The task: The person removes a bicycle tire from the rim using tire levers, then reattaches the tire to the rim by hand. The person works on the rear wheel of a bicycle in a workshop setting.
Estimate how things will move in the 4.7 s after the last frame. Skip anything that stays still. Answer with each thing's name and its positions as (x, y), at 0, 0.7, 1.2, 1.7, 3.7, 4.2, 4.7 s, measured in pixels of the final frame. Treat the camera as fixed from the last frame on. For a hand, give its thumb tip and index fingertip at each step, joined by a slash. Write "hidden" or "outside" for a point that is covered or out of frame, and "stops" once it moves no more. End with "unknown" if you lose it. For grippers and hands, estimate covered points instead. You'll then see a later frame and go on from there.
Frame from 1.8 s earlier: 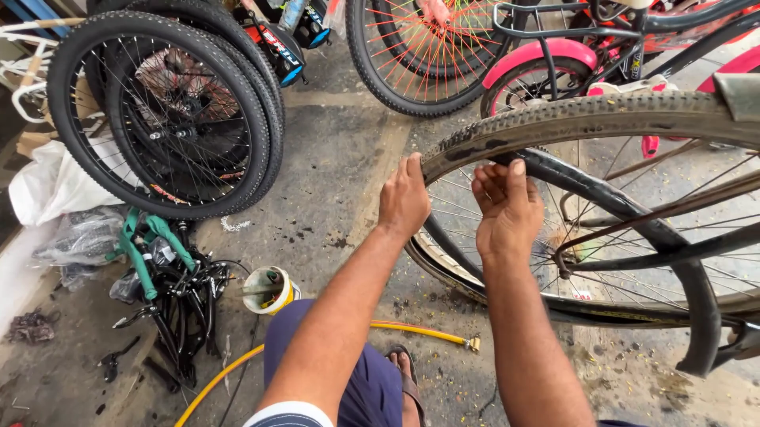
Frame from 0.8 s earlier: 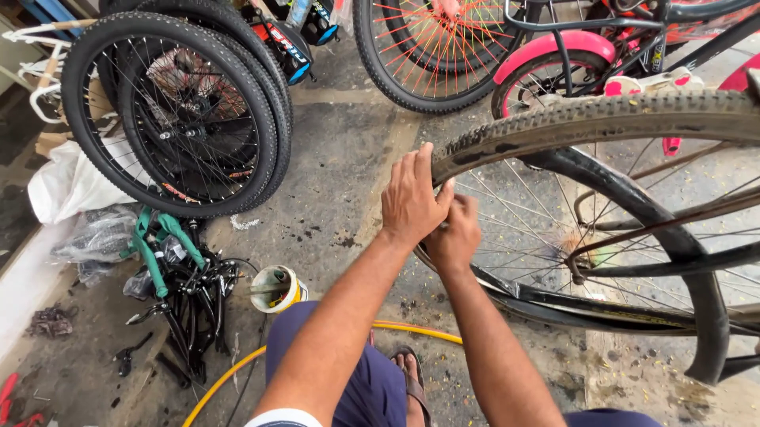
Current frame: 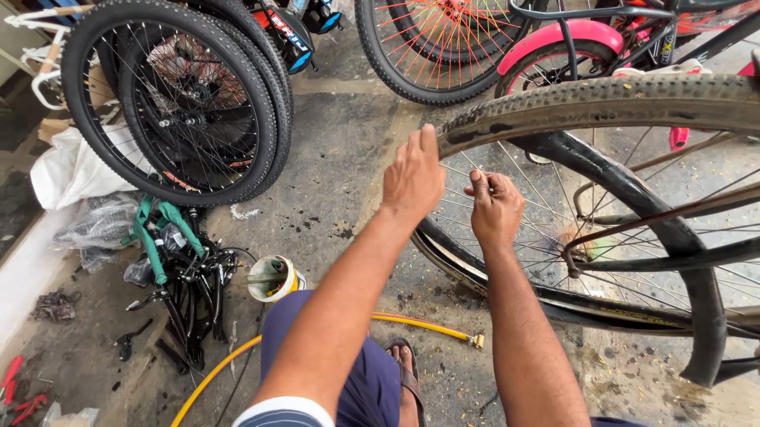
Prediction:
bicycle wheel with worn, dusty tire: (594, 216) (596, 220) (597, 222) (599, 224) hidden hidden (461, 231)
left hand: (437, 165)/(428, 132) (421, 163)/(421, 133) (422, 152)/(423, 137) (422, 152)/(418, 146) unknown
right hand: (474, 170)/(475, 180) (473, 174)/(472, 187) (474, 176)/(472, 185) (472, 179)/(474, 197) (477, 251)/(490, 247) outside outside

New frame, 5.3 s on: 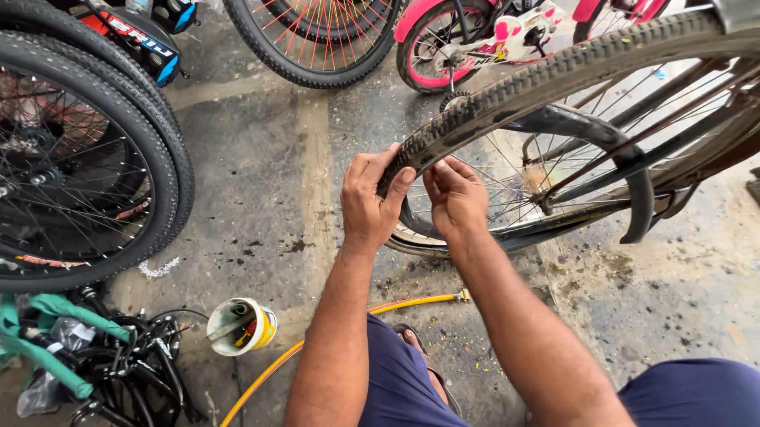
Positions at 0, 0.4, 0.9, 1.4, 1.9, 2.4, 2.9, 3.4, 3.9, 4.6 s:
left hand: (412, 170)/(396, 146) (414, 167)/(397, 142) (414, 169)/(396, 142) (415, 169)/(394, 141) (413, 168)/(395, 141) (413, 165)/(393, 139) (411, 166)/(391, 138) (406, 165)/(389, 140) (391, 171)/(383, 149) (379, 209)/(358, 173)
right hand: (441, 163)/(445, 159) (442, 158)/(440, 153) (442, 154)/(441, 148) (438, 153)/(433, 149) (435, 151)/(432, 150) (433, 144)/(434, 152) (433, 144)/(433, 152) (448, 151)/(443, 148) (444, 161)/(439, 158) (467, 201)/(470, 202)

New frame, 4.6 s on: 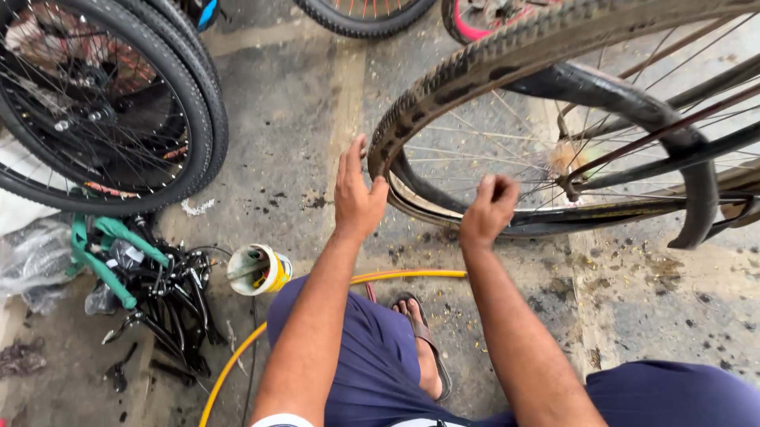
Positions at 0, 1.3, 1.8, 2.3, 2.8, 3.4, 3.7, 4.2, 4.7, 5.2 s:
bicycle wheel with worn, dusty tire: (558, 136) (557, 145) (568, 125) (631, 124) (642, 132) (636, 142) (634, 149) (617, 149) (583, 149) (564, 141)
black rubber inner tube: (647, 113) (645, 113) (636, 108) (696, 101) outside outside outside outside outside outside
left hand: (380, 175)/(361, 136) (385, 167)/(357, 136) (381, 158)/(351, 122) (526, 46)/outside (547, 57)/outside (634, 20)/outside (645, 28)/outside (648, 5)/outside (368, 150)/(345, 144) (380, 158)/(378, 165)
right hand: (482, 175)/(487, 177) (385, 227)/(387, 196) (412, 180)/(412, 174) (609, 58)/(612, 60) (662, 78)/(632, 46) (673, 45)/(677, 29) (663, 65)/(678, 41) (693, 80)/(753, 57) (688, 113)/outside (623, 64)/(753, 27)

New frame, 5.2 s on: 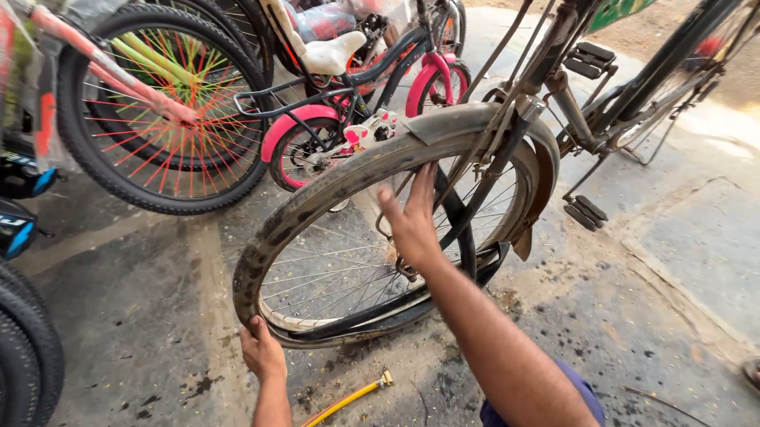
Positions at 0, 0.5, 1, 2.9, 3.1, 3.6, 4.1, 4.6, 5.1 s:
bicycle wheel with worn, dusty tire: (389, 237) (409, 238) (413, 235) (421, 238) (414, 239) (408, 244) (417, 246) (410, 236) (430, 220)
black rubber inner tube: (456, 213) (456, 213) (456, 213) (456, 213) (402, 254) (413, 239) (468, 255) (494, 218) (494, 218)
left hand: (255, 306)/(255, 314) (297, 281)/(283, 302) (308, 266)/(278, 279) (298, 312)/(260, 297) (315, 313)/(270, 299) (303, 311)/(280, 304) (301, 312)/(280, 304) (308, 294)/(282, 286) (323, 212)/(300, 215)
right hand: (383, 190)/(435, 154) (464, 144)/(464, 147) (480, 229)/(489, 225) (432, 295)/(432, 283) (356, 338)/(350, 306) (335, 339)/(319, 321) (362, 359)/(354, 330) (318, 347)/(304, 310) (366, 267)/(365, 248)

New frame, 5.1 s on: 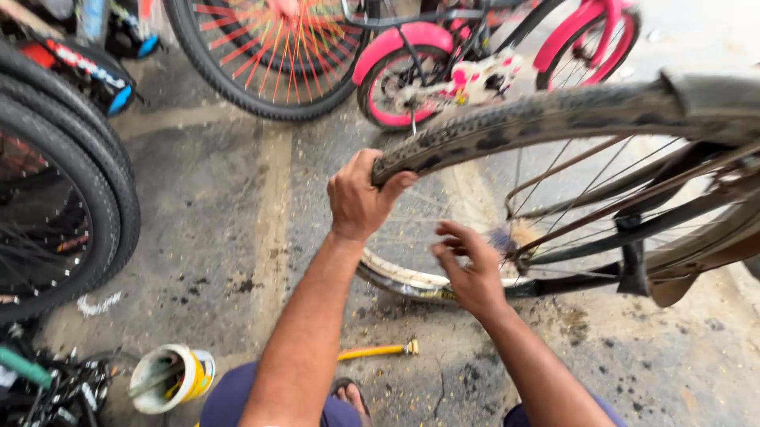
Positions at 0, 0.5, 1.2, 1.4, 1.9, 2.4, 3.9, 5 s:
bicycle wheel with worn, dusty tire: (534, 213) (533, 215) (523, 213) (511, 217) (509, 223) (559, 223) (517, 237) (522, 221)
black rubber inner tube: (632, 243) (632, 243) (632, 243) (632, 243) (632, 243) (632, 243) (647, 292) (610, 273)
left hand: (413, 173)/(383, 164) (433, 164)/(405, 146) (378, 185)/(367, 185) (345, 223)/(354, 221) (329, 257)/(349, 251) (443, 200)/(401, 190) (430, 295)/(427, 292) (374, 228)/(373, 207)
right hand: (439, 247)/(445, 225) (614, 131)/(590, 120) (559, 207)/(570, 199) (554, 265)/(560, 265) (537, 261)/(504, 262) (573, 254)/(531, 271) (727, 312)/(708, 297) (349, 280)/(346, 243)

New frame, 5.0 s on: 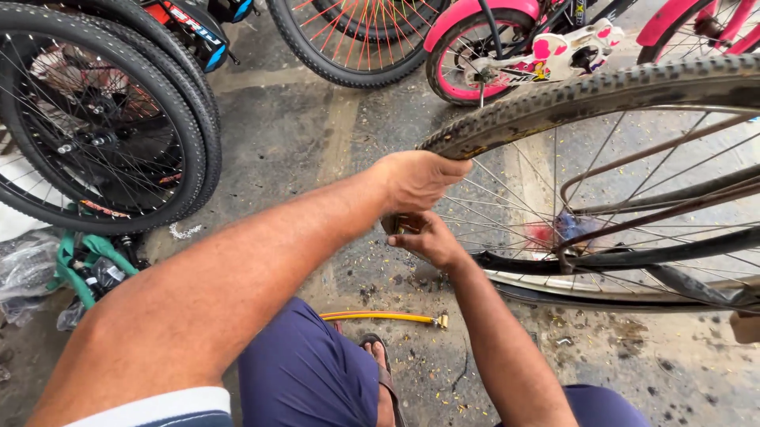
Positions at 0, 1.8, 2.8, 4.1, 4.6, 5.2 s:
bicycle wheel with worn, dusty tire: (576, 208) (539, 214) (564, 222) (548, 208) (543, 203) (543, 211)
black rubber inner tube: (671, 279) (655, 279) (534, 278) (512, 264) (516, 265) (502, 269)
left hand: (416, 194)/(419, 173) (535, 146)/(520, 84) (396, 239)/(402, 230) (394, 222)/(398, 212) (421, 200)/(406, 171) (435, 172)/(422, 171)
right hand: (386, 241)/(390, 207) (436, 201)/(450, 184) (417, 270)/(411, 252) (395, 260)/(395, 229) (401, 242)/(397, 234) (386, 227)/(395, 213)

